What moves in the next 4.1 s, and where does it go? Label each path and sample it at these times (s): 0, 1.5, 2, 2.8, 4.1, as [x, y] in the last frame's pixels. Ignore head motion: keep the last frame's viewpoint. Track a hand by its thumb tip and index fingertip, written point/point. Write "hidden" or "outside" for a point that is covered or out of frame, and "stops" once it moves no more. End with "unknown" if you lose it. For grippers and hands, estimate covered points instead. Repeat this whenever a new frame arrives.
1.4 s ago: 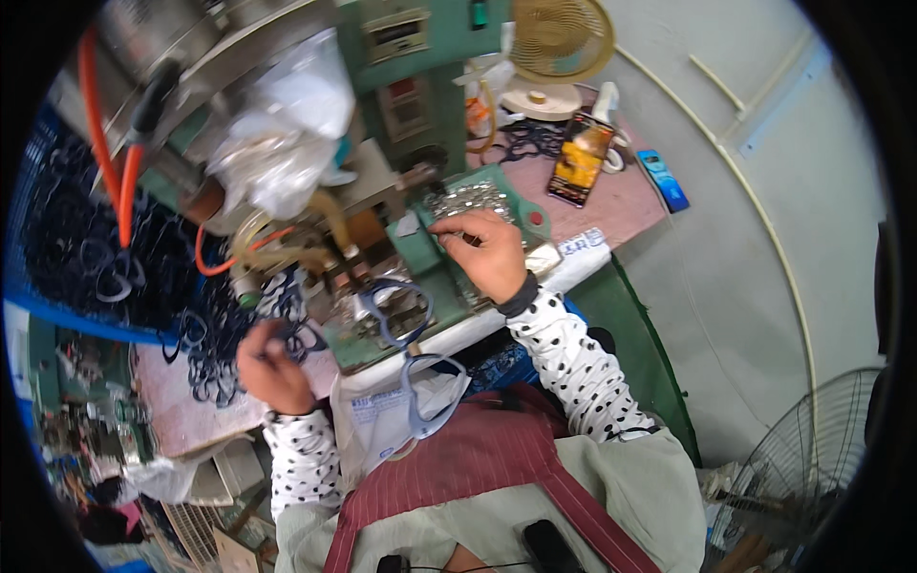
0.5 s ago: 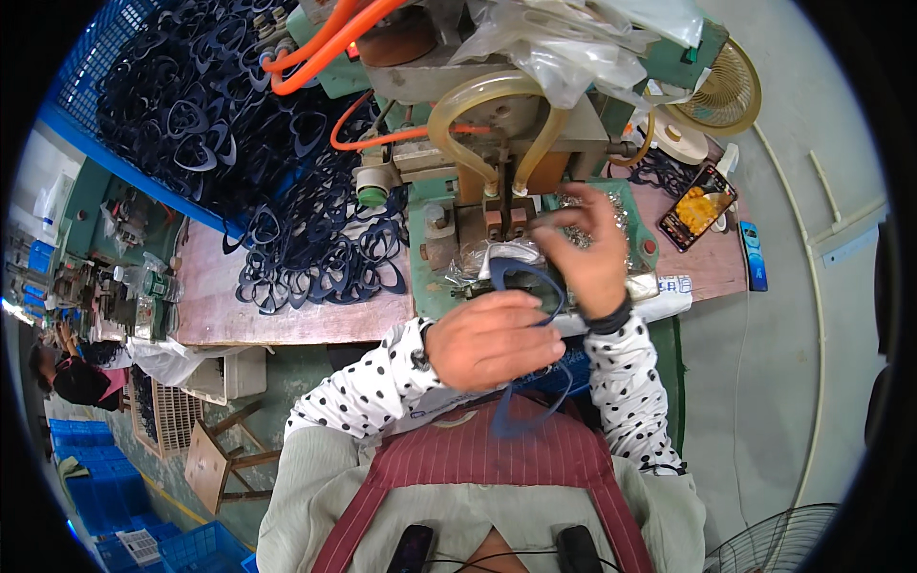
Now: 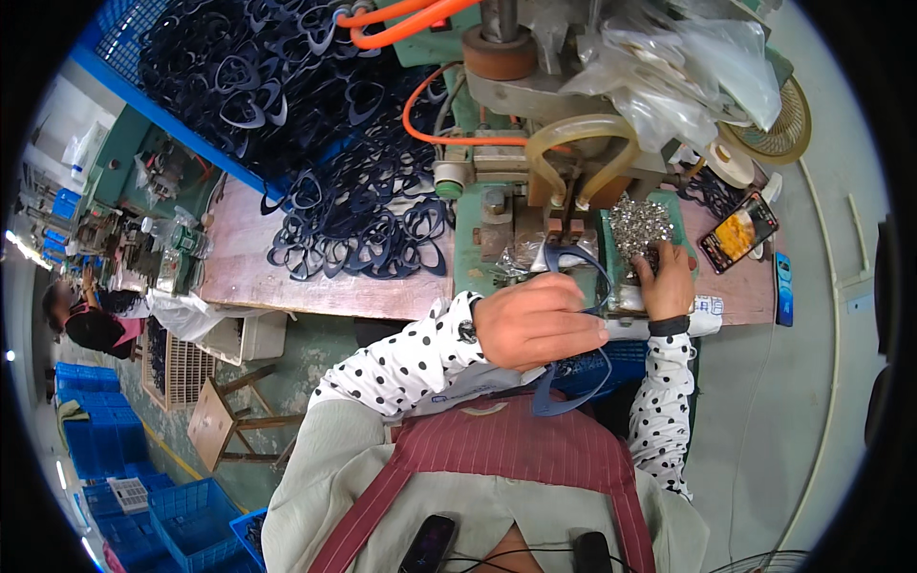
blue heart-shaped glasses frame: hidden hidden [289, 179] [409, 320] [563, 330]
left hand: [567, 342]/[597, 332] [363, 203]/[347, 202] [292, 178]/[277, 173] [424, 306]/[421, 279] [510, 338]/[515, 306]
right hand: [643, 260]/[656, 244] [586, 253]/[589, 231] [550, 239]/[577, 207] [605, 255]/[616, 222] [662, 243]/[666, 236]

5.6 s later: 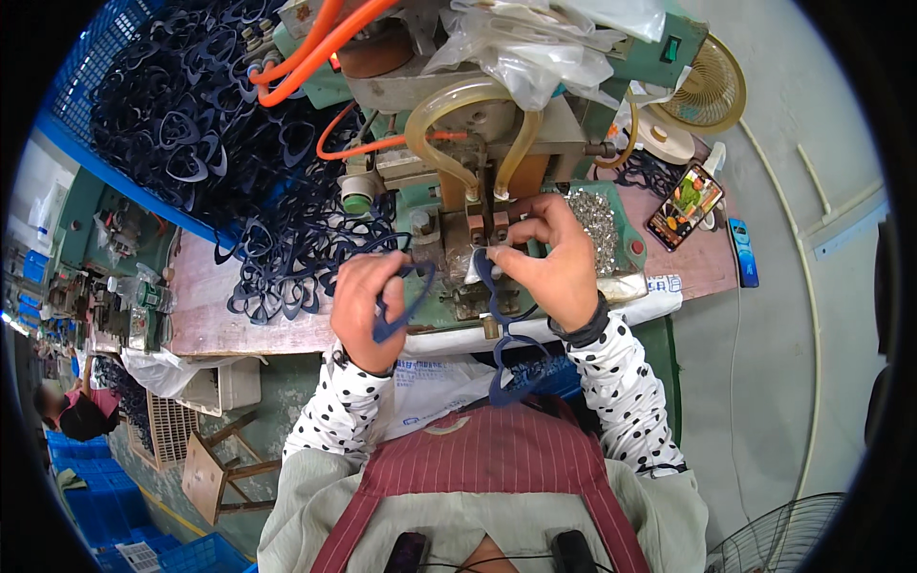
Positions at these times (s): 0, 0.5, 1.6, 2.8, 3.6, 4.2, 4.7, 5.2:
blue heart-shaped glasses frame: [403, 301] [520, 330] [484, 333] hidden hidden hidden hidden hidden
blue heart-shaped glasses frame: hidden hidden hidden [491, 371] [515, 330] stops
blue heart-shaped glasses frame: hidden hidden hidden hidden hidden hidden [335, 248] [377, 265]
left hand: [396, 278]/[396, 255] [519, 349]/[536, 325] [370, 258]/[363, 250] [505, 380]/[517, 358] [520, 342]/[541, 328] [325, 263]/[331, 251] [331, 241]/[337, 224] [367, 259]/[372, 236]
right hand: [499, 254]/[519, 213] [594, 221]/[610, 200] [590, 237]/[592, 230] [489, 254]/[516, 207] [599, 243]/[605, 242] [615, 236]/[614, 231] [580, 229]/[580, 220] [506, 259]/[519, 228]

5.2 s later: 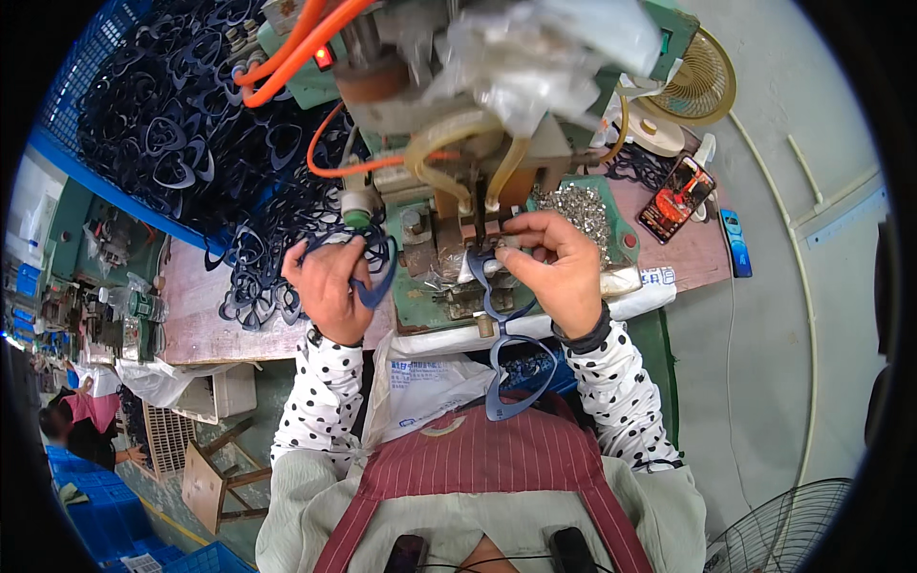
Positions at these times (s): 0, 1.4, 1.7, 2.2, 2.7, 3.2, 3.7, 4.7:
blue heart-shaped glasses frame: [367, 266] [521, 324] [521, 324] [521, 324] [530, 381] hidden hidden hidden
blue heart-shaped glasses frame: hidden hidden hidden [323, 266] [494, 322] [519, 334] [523, 325] [475, 329]
left hand: [356, 262]/[361, 239] [354, 248]/[359, 230] [316, 230]/[317, 217] [326, 253]/[327, 233] [501, 345]/[526, 325] [510, 344]/[533, 333] [510, 342]/[537, 324] [355, 262]/[340, 256]
right hand: [498, 257]/[510, 224] [601, 230]/[602, 229] [598, 231]/[601, 227] [570, 231]/[566, 218] [497, 251]/[516, 213] [569, 215]/[591, 188] [585, 239]/[591, 236] [586, 231]/[591, 226]

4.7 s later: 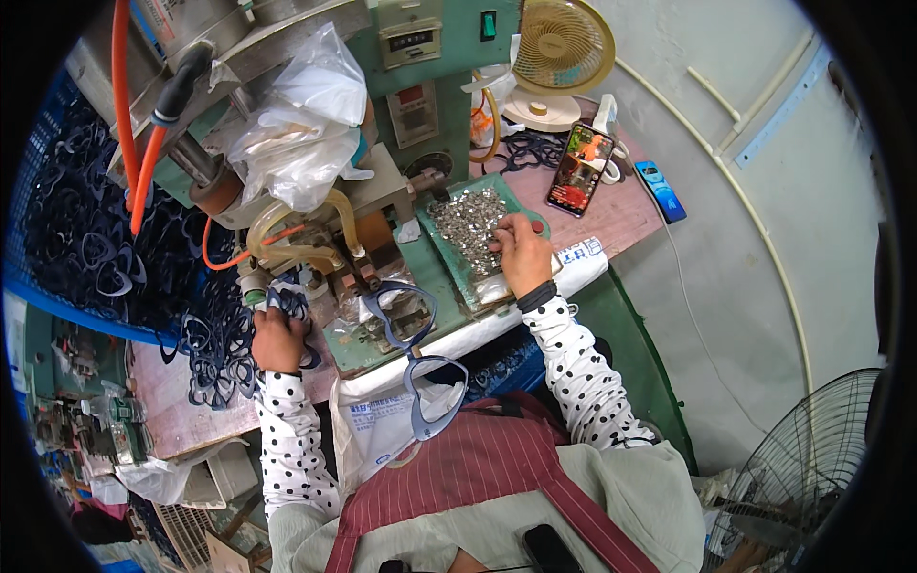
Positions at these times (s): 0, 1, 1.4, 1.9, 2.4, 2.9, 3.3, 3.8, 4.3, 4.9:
blue heart-shaped glasses frame: [287, 308] [293, 279] [303, 264] [294, 279] [278, 252] [456, 341] [475, 321] [470, 324] [470, 324] [440, 346]
left hand: [295, 322]/[280, 320] [276, 287]/[273, 270] [279, 281]/[278, 269] [271, 297]/[266, 284] [263, 282]/[263, 264] [437, 358]/[443, 336] [434, 357]/[446, 336] [230, 291]/[213, 304] [256, 299]/[220, 278] [303, 329]/[290, 309]
right hand: [495, 231]/[498, 225] [416, 268]/[411, 259] [424, 255]/[425, 250] [408, 274]/[405, 261] [386, 276]/[408, 241] [500, 214]/[507, 198] [506, 235]/[512, 230] [519, 219]/[520, 214] [514, 227]/[513, 222] [401, 282]/[408, 242]

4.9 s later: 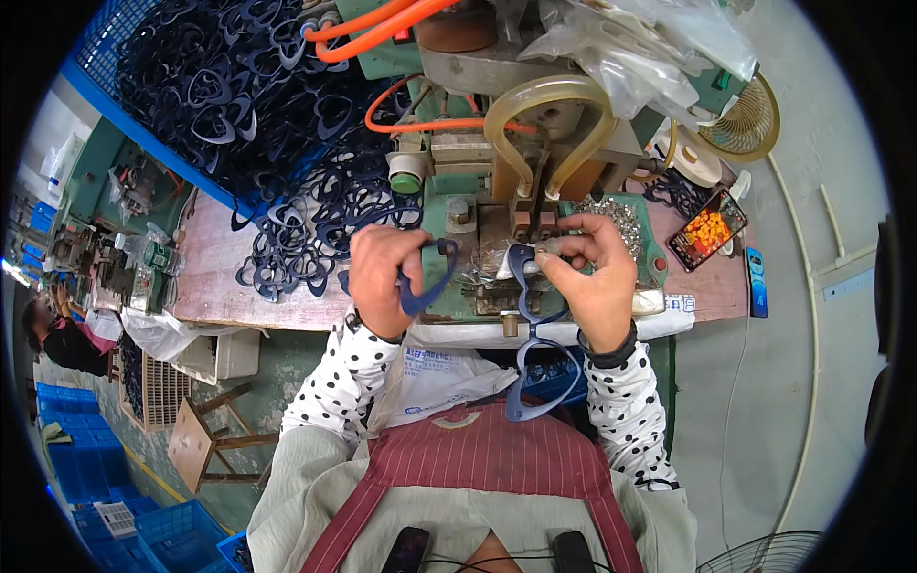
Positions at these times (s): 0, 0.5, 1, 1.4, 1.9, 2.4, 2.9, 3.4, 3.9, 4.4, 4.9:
blue heart-shaped glasses frame: [426, 276] [516, 344] [530, 352] [538, 335] [533, 349] [527, 337] [527, 337] [534, 329] hidden hidden hidden
blue heart-shaped glasses frame: hidden hidden hidden hidden hidden hidden hidden [333, 221] [537, 340] [545, 333] [525, 337]
left hand: [417, 258]/[419, 232] [516, 338]/[536, 329] [526, 361]/[550, 344] [540, 354]/[562, 328] [526, 365]/[549, 339] [365, 195]/[345, 178] [312, 212]/[300, 186] [348, 217]/[352, 206] [544, 359]/[565, 333] [546, 353]/[567, 324] [378, 243]/[400, 230]
right hand: [541, 258]/[562, 223] [527, 251]/[563, 206] [540, 242]/[573, 203] [641, 243]/[649, 231] [618, 248]/[623, 248] [619, 247]/[624, 243] [612, 244]/[612, 233] [526, 257]/[549, 220] [606, 227]/[626, 201] [618, 257]/[625, 248] [633, 251]/[634, 245]

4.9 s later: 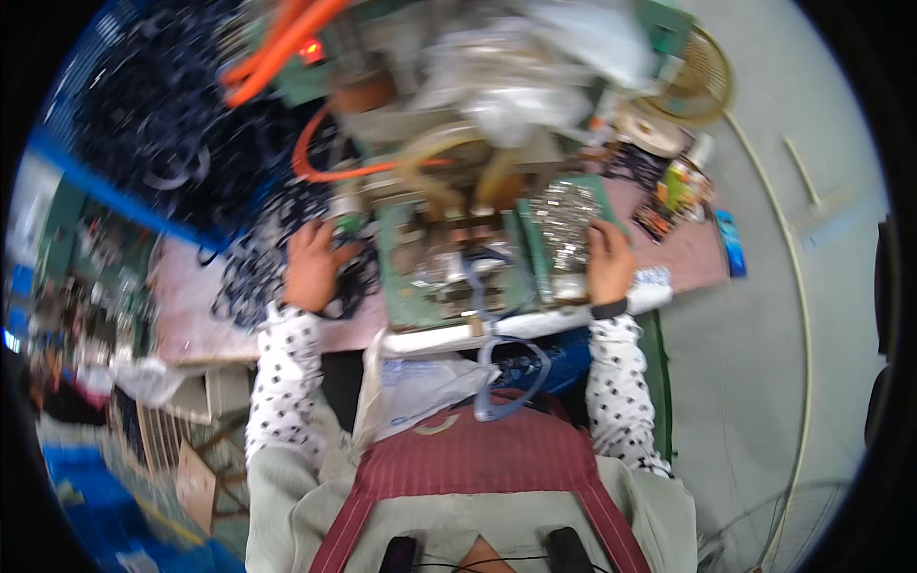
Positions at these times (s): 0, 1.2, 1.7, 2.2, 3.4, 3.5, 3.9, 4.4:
blue heart-shaped glasses frame: hidden [383, 301] [505, 328] [507, 322] [504, 325] [504, 325] [498, 324] hidden
blue heart-shaped glasses frame: hidden hidden hidden hidden [309, 221] [334, 249] [414, 307] [498, 326]
left hand: [338, 260]/[358, 245] [371, 282]/[373, 256] [509, 347]/[523, 317] [512, 342]/[524, 314] [307, 228]/[305, 227] [329, 240]/[324, 238] [435, 309]/[431, 282] [510, 346]/[521, 313]
right hand: [595, 230]/[595, 224] [482, 251]/[506, 209] [580, 208]/[597, 186] [585, 231]/[588, 225] [530, 239]/[526, 224] [509, 250]/[509, 225] [477, 243]/[501, 202] [587, 226]/[598, 212]

